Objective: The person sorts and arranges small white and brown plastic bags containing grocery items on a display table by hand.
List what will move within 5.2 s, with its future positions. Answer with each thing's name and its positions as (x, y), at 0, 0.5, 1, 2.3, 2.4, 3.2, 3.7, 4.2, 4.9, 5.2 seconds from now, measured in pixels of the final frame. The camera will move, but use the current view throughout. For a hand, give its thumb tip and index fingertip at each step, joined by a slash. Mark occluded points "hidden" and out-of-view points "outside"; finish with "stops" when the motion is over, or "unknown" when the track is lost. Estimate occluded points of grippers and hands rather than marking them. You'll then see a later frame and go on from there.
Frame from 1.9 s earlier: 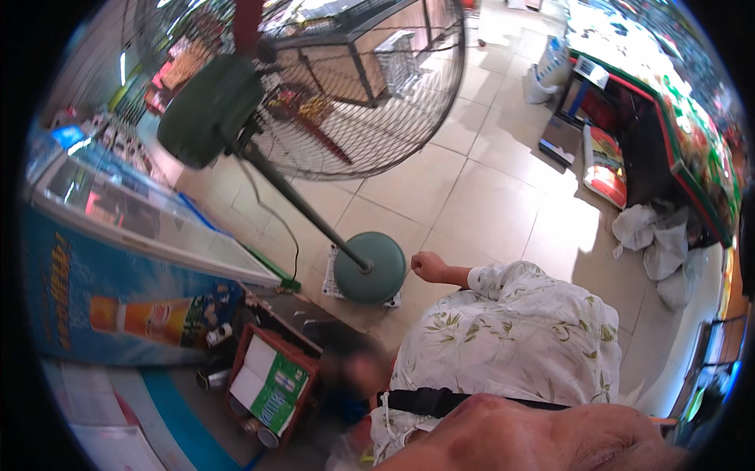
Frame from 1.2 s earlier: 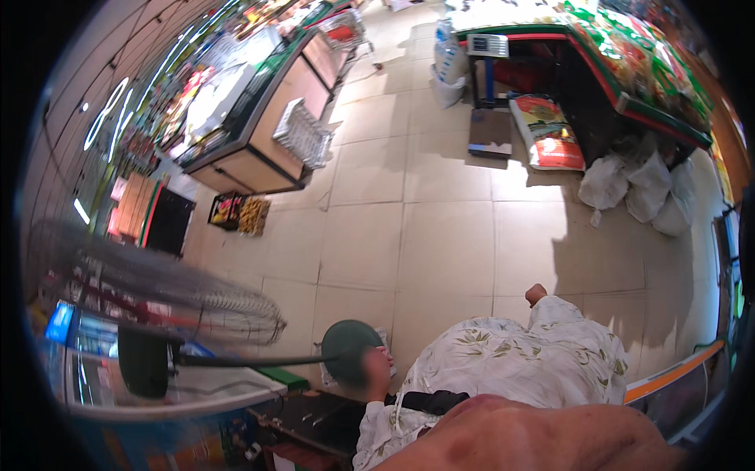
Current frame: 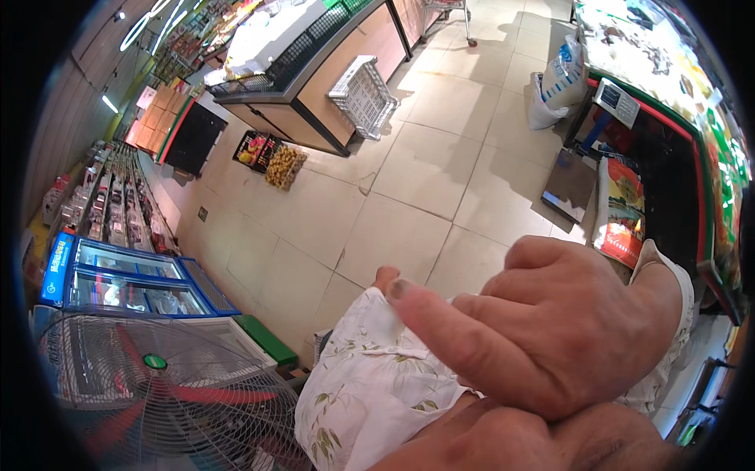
left hand: (401, 276)/(399, 275) (398, 213)/(398, 214) (387, 192)/(385, 192) (434, 56)/(433, 58) (436, 54)/(434, 54) (522, 19)/(522, 19) (518, 12)/(517, 11) outside (601, 2)/(600, 0) (600, 2)/outside
right hand: (485, 347)/(428, 296) (446, 64)/(418, 39) outside (538, 79)/(536, 82) (540, 74)/(538, 76) (555, 61)/(554, 62) (589, 25)/(590, 26) (623, 25)/(624, 28) (633, 43)/(632, 46) (636, 44)/(635, 45)

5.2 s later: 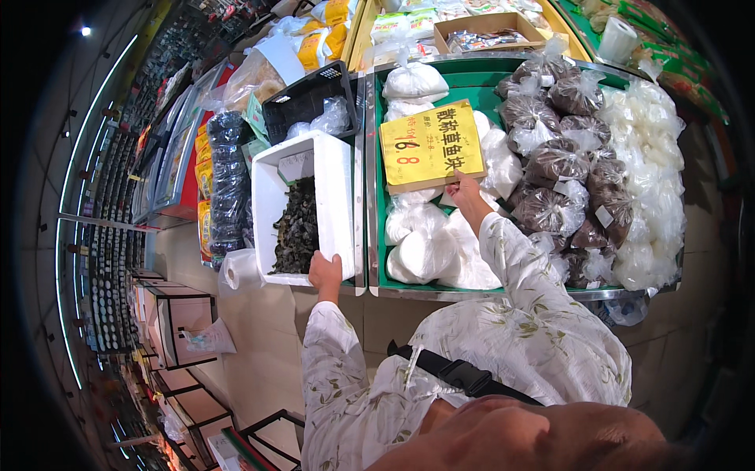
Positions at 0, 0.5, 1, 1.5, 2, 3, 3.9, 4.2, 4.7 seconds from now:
yellow price sign: (432, 146) (444, 94) (457, 22) (448, 38) (439, 34) (433, 40) (432, 51) stops
small bag of white powder: hidden (467, 133) (467, 133) (467, 133) (467, 133) (467, 133) (458, 136) (428, 131) (404, 122)
right hand: (455, 169)/(457, 171) (488, 105)/(486, 104) (494, 25)/(495, 24) (486, 40)/(487, 35) (469, 30)/(466, 27) (473, 43)/(490, 32) (458, 118)/(466, 118) (433, 103)/(442, 106) (404, 112)/(413, 108)

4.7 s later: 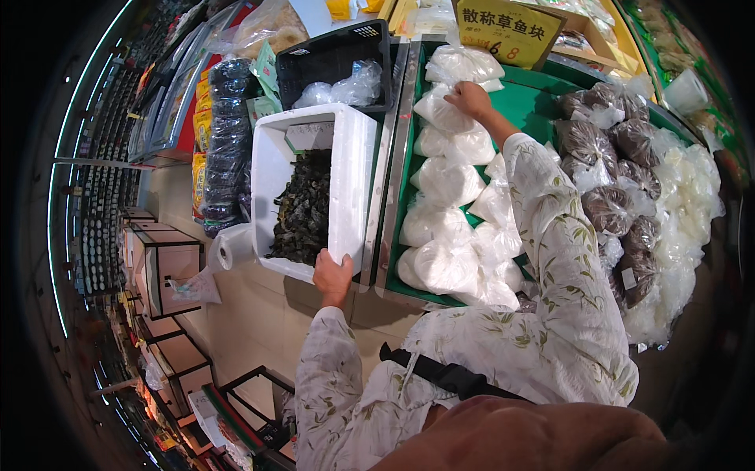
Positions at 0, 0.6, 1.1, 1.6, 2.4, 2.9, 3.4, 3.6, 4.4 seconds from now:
small bag of white powder: (537, 184) (534, 182) (542, 180) (453, 172) (447, 153) stops
small bag of white powder: hidden (531, 196) (531, 196) (531, 196) (531, 196) (515, 173) (514, 173) (533, 175) (511, 201)
right hand: (447, 99)/(457, 95) (544, 190)/(533, 174) (550, 160)/(548, 164) (480, 132)/(480, 140) (483, 163)/(486, 140) (528, 160)/(525, 149) (543, 156)/(537, 154) (553, 154)/(554, 151) (526, 169)/(526, 172)

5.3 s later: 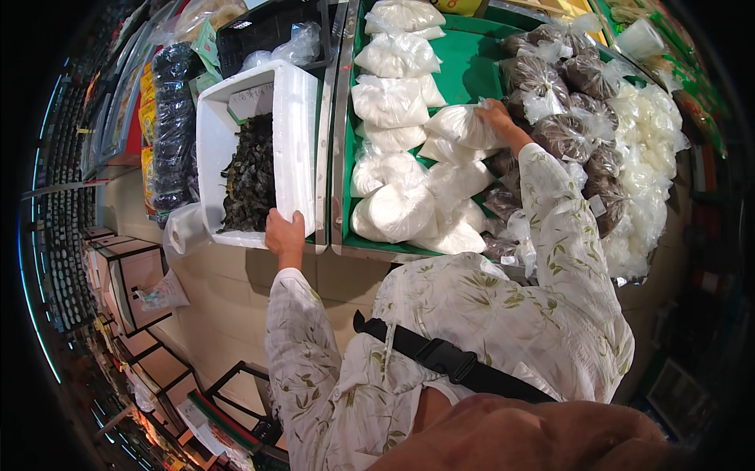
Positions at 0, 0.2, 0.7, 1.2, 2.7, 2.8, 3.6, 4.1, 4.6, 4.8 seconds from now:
small bag of white powder: (460, 126) (458, 127) (451, 68) (391, 20) (399, 27) stops
small bag of white powder: (453, 151) (453, 151) (453, 151) (453, 151) (468, 162) (467, 162) (456, 168) (454, 165) (447, 158) (448, 156)
right hand: (474, 108)/(480, 107) (473, 108)/(481, 107) (467, 46)/(473, 48) (397, 14)/(407, 2) (494, 129)/(495, 137) (492, 127)/(493, 135) (451, 140)/(451, 138) (452, 135)/(455, 135) stops

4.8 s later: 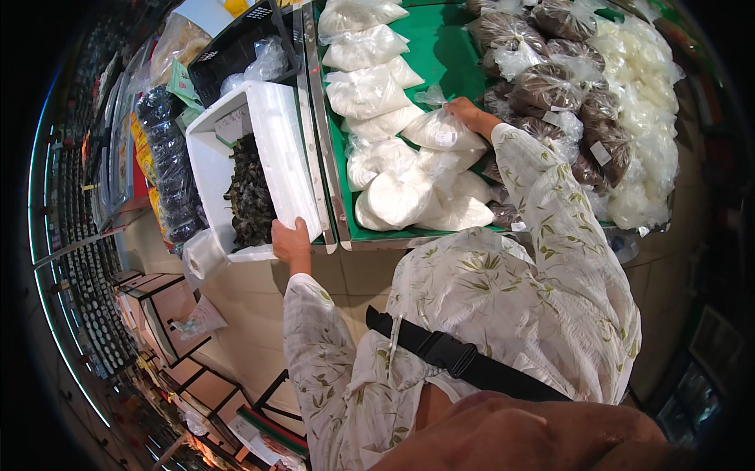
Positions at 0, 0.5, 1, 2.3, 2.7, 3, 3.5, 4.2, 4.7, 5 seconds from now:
small bag of white powder: (441, 132) (442, 133) (408, 103) (362, 48) (362, 48) (355, 52) (360, 57) stops
small bag of white powder: (399, 195) (399, 195) (399, 195) (399, 195) (399, 195) (399, 195) (396, 197) (397, 215) (365, 183) (372, 161)
right hand: (443, 105)/(446, 113) (436, 114)/(447, 116) (425, 87)/(419, 88) (464, 147)/(456, 141) (455, 139)/(444, 130) (362, 70)/(358, 53) (403, 185)/(400, 163) (413, 237)/(411, 231) (387, 190)/(394, 182) (370, 134)/(375, 131)

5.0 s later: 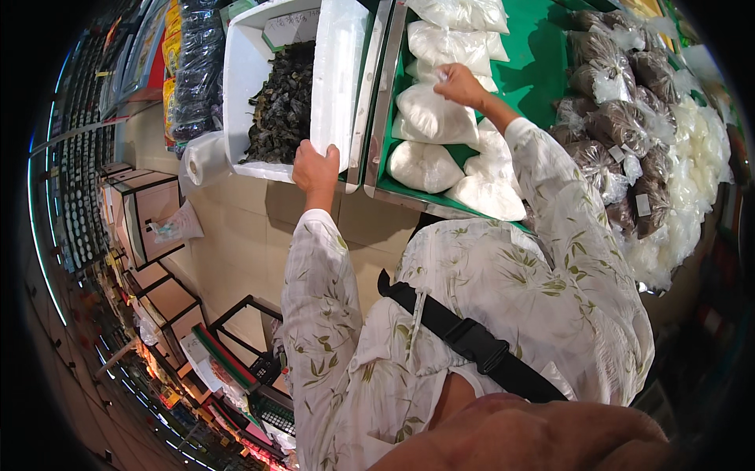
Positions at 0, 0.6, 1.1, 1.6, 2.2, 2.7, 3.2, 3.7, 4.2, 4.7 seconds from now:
small bag of white powder: (492, 141) (507, 135) (500, 140) (517, 118) (510, 127) (464, 146) (414, 160) stops
small bag of white powder: (487, 195) (487, 195) (487, 195) (487, 195) (487, 195) (487, 195) (487, 195) (477, 193) (474, 194) (497, 174)
right hand: (437, 88)/(442, 87) (526, 128)/(519, 116) (513, 120)/(518, 128) (537, 103)/(524, 99) (531, 111)/(513, 105) (471, 116)/(462, 124) (414, 148)/(423, 148) (487, 188)/(498, 180) (488, 190)/(488, 182) (517, 153)/(513, 161)

